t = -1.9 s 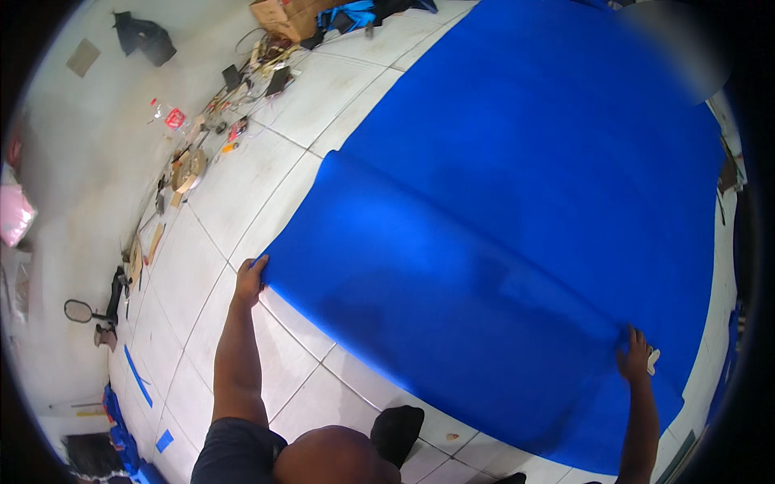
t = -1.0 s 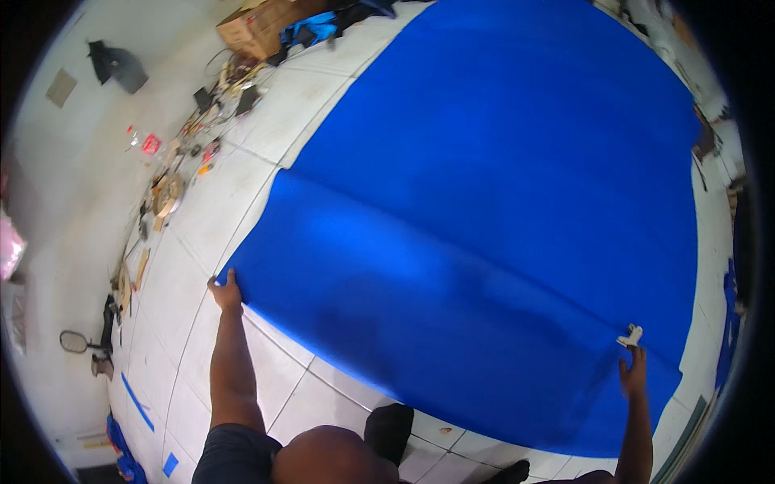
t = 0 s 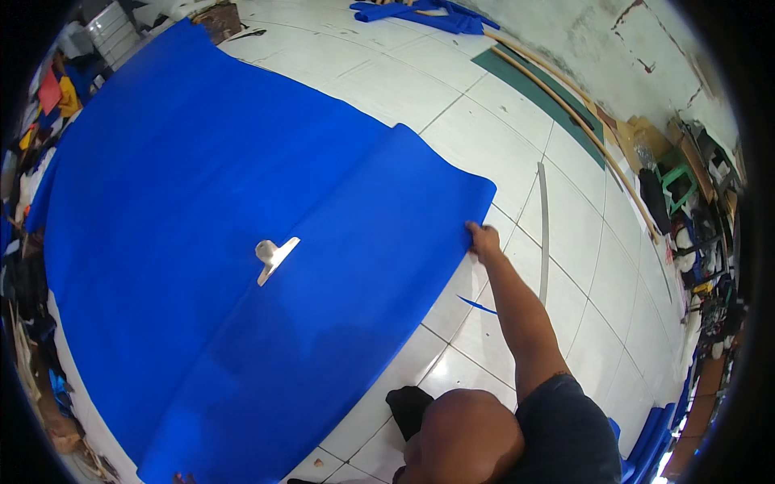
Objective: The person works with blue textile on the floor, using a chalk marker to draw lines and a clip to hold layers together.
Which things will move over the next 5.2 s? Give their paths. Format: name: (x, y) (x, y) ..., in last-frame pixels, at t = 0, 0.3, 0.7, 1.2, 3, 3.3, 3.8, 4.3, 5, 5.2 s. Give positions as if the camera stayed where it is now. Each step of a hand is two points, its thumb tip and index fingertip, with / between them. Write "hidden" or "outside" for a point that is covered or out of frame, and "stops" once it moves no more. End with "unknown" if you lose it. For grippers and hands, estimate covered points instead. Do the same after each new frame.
large blue fabric sheet: (236, 230) (246, 218) (263, 207) (270, 213) (243, 319) (220, 331) (184, 340) (173, 385) (162, 284) (158, 270)
metal bulldog clip: (274, 257) (274, 257) (274, 257) (274, 257) (411, 347) (415, 342) (423, 335) (469, 327) (210, 265) (210, 265)
left hand: (191, 468)/(182, 463) (186, 408)/(177, 394) (205, 373)/(194, 365) (240, 382)/(215, 370) (338, 393)/(316, 369) (267, 440)/(254, 424) outside outside (229, 444)/(204, 438) (226, 439)/(204, 432)
right hand: (467, 222)/(470, 231) (477, 201)/(486, 207) (490, 199)/(502, 202) (383, 216)/(386, 198) (440, 338)/(435, 347) (448, 319)/(450, 326) (451, 284)/(449, 289) (495, 244)/(499, 226) (322, 339)/(311, 306) (307, 331)/(304, 297)

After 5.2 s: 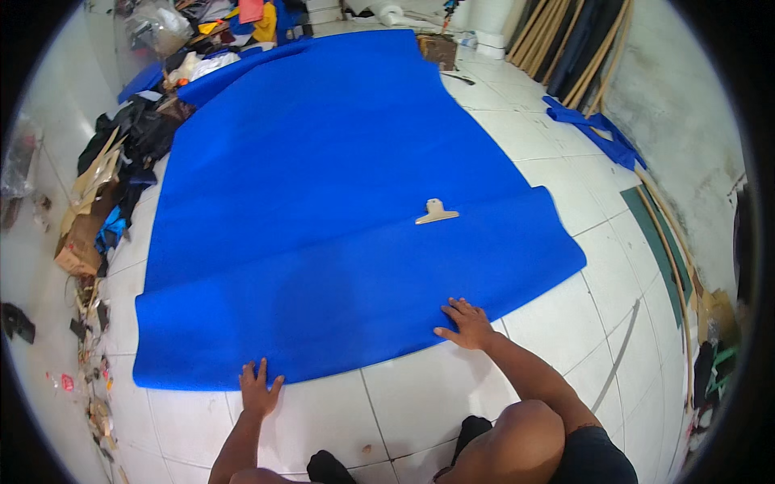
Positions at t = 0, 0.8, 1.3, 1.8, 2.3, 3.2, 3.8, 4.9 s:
large blue fabric sheet: (333, 212) (298, 246) (292, 271) (274, 270) (286, 267) (407, 226) (434, 226) (375, 225)
metal bulldog clip: (436, 213) (436, 213) (436, 213) (436, 213) (436, 213) (436, 213) (436, 213) (468, 269)
left hand: (280, 382)/(262, 362) (244, 407)/(246, 405) (181, 438)/(184, 441) (179, 442)/(184, 449) (176, 448)/(178, 459) (286, 426)/(274, 416) (283, 421)/(272, 408) (283, 436)/(251, 413)
right hand: (440, 333)/(447, 307) (533, 313)/(525, 312) (547, 310)/(559, 293) (430, 273)/(425, 259) (433, 287)/(429, 269) (534, 350)/(551, 340) (583, 308)/(597, 310) (436, 265)/(444, 255)

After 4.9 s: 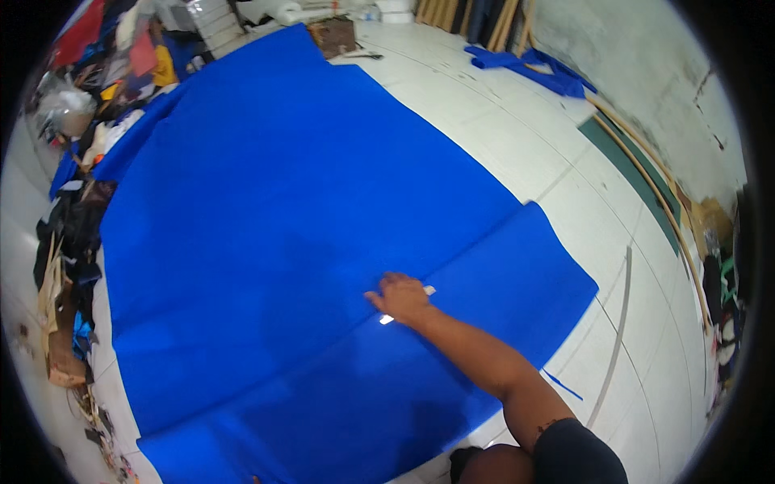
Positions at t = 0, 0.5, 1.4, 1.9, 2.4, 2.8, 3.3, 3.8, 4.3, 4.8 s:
large blue fabric sheet: (309, 254) (285, 274) (338, 316) (306, 327) (263, 378) (239, 303) (249, 278) (267, 266) (252, 331) (278, 345)
metal bulldog clip: (407, 304) (386, 299) (522, 402) (511, 389) (581, 366) (436, 263) stops
left hand: outside/(255, 479) outside/(261, 479) outside outside outside (215, 437)/(196, 431) (255, 440)/(237, 431) (211, 452)/(221, 452) outside outside
right hand: (374, 297)/(384, 280) (398, 266)/(406, 271) (535, 410)/(527, 415) (535, 371)/(531, 378) (582, 329)/(575, 327) (427, 342)/(435, 318) (399, 368)/(404, 336) (477, 310)/(475, 321) (549, 312)/(545, 316) (410, 296)/(399, 272)

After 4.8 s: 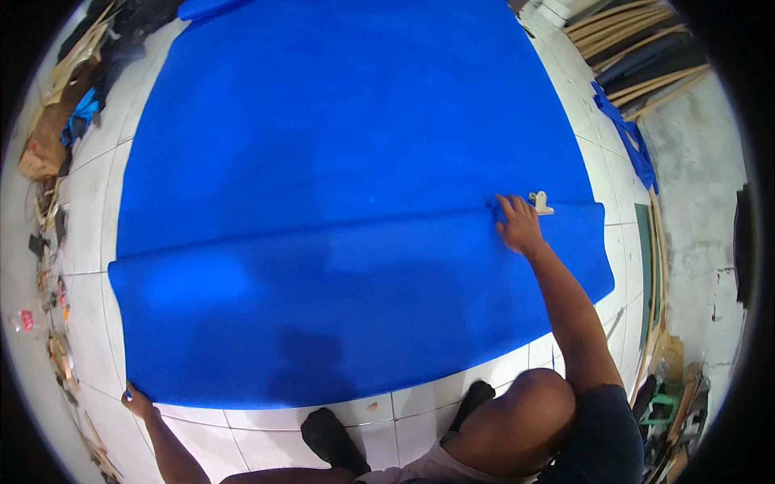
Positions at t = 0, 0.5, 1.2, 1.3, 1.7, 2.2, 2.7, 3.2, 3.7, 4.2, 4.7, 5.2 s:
large blue fabric sheet: (357, 200) (344, 207) (453, 159) (460, 158) (475, 160) (413, 161) (398, 177) (380, 197) (392, 200) (369, 223) (397, 154) (380, 112)
metal bulldog clip: (540, 204) (540, 204) (540, 204) (540, 204) (540, 204) (525, 225) (552, 326) (519, 372) (530, 346) (541, 374) (530, 185) (530, 185)
left hand: (124, 382)/(124, 388) (127, 386)/(135, 383) (227, 378)/(217, 366) (240, 378)/(231, 369) (223, 369)/(209, 356) (234, 378)/(208, 360) (235, 374)/(210, 364) (189, 390)/(196, 395) (193, 393)/(204, 398) (169, 416)/(172, 414) (159, 254)/(156, 253) (268, 304)/(242, 284)
right hand: (495, 225)/(496, 202) (483, 240)/(486, 216) (478, 345)/(491, 318) (509, 330)/(527, 310) (564, 252)/(573, 248) (517, 193)/(517, 199) (552, 316)/(551, 323) (522, 381)/(510, 384) (529, 353)/(514, 357) (563, 350)/(560, 349) (553, 241)/(566, 227) (468, 284)/(479, 253)

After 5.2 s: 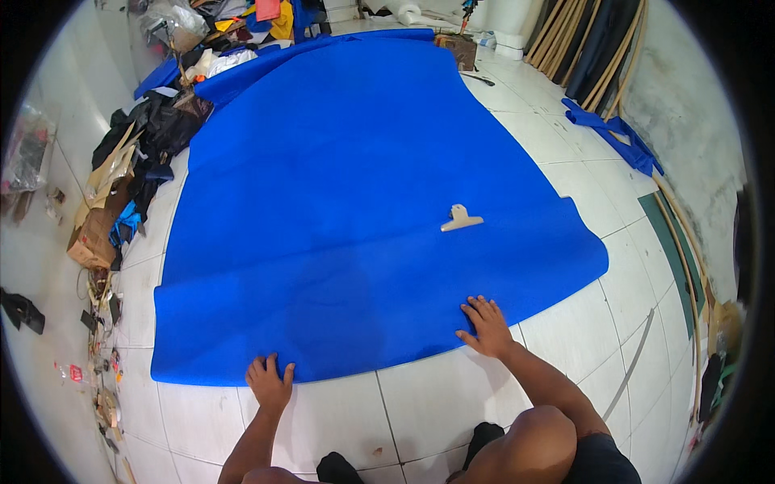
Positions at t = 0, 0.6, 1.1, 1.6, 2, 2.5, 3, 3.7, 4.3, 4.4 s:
large blue fabric sheet: (351, 212) (372, 215) (328, 253) (349, 273) (376, 258) (468, 231) (470, 232) (456, 230) (400, 263) (402, 263)
metal bulldog clip: (460, 219) (460, 219) (460, 219) (460, 219) (460, 219) (460, 219) (460, 219) (460, 219) (492, 252) (493, 253)
left hand: (293, 368)/(273, 353) (232, 372)/(242, 378) (224, 424)/(229, 421) (166, 423)/(163, 423) (186, 361)/(174, 352) (361, 295)/(356, 284) (358, 306)/(353, 295) (367, 312)/(362, 297) (385, 313)/(374, 292) (386, 312)/(375, 291)
right hand: (460, 334)/(467, 305) (515, 314)/(509, 330) (554, 340)/(548, 348) (558, 351)/(556, 357) (552, 360)/(546, 369) (604, 320)/(602, 332) (619, 318)/(625, 322) (568, 235)/(581, 234) (477, 254)/(483, 257) (481, 252)/(486, 255)

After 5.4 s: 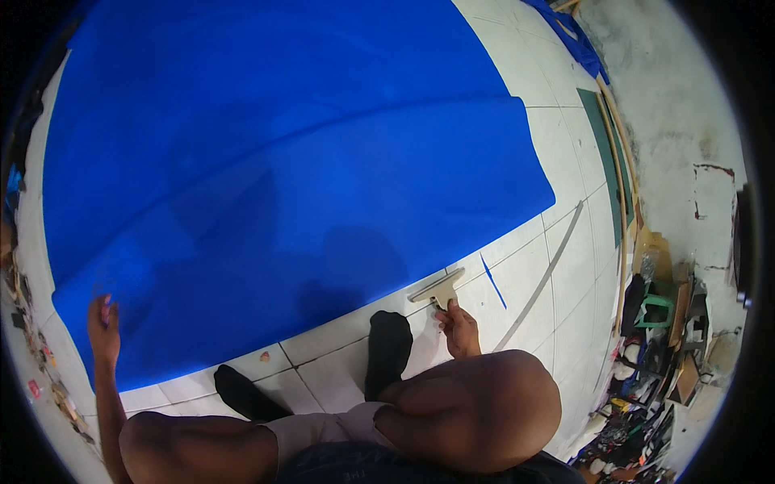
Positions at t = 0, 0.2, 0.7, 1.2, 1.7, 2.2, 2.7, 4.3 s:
large blue fabric sheet: (279, 157) (253, 161) (239, 153) (249, 182) (239, 78) (216, 75) (201, 73) (259, 131)
metal bulldog clip: (438, 289) (430, 266) (445, 261) (535, 270) (349, 39) stops
left hand: (114, 308)/(109, 299) (134, 380)/(133, 383) (142, 381)/(149, 379) (95, 409)/(95, 400) (136, 269)/(113, 255) (145, 256)/(126, 247) (103, 286)/(110, 288) (106, 369)/(115, 362)
right hand: (454, 300)/(443, 305) (456, 282)/(444, 287) (473, 242)/(464, 250) (552, 236)/(539, 231) (374, 183)/(385, 155) (350, 162)/(364, 144) (424, 153)/(417, 158) (463, 271)/(467, 258)

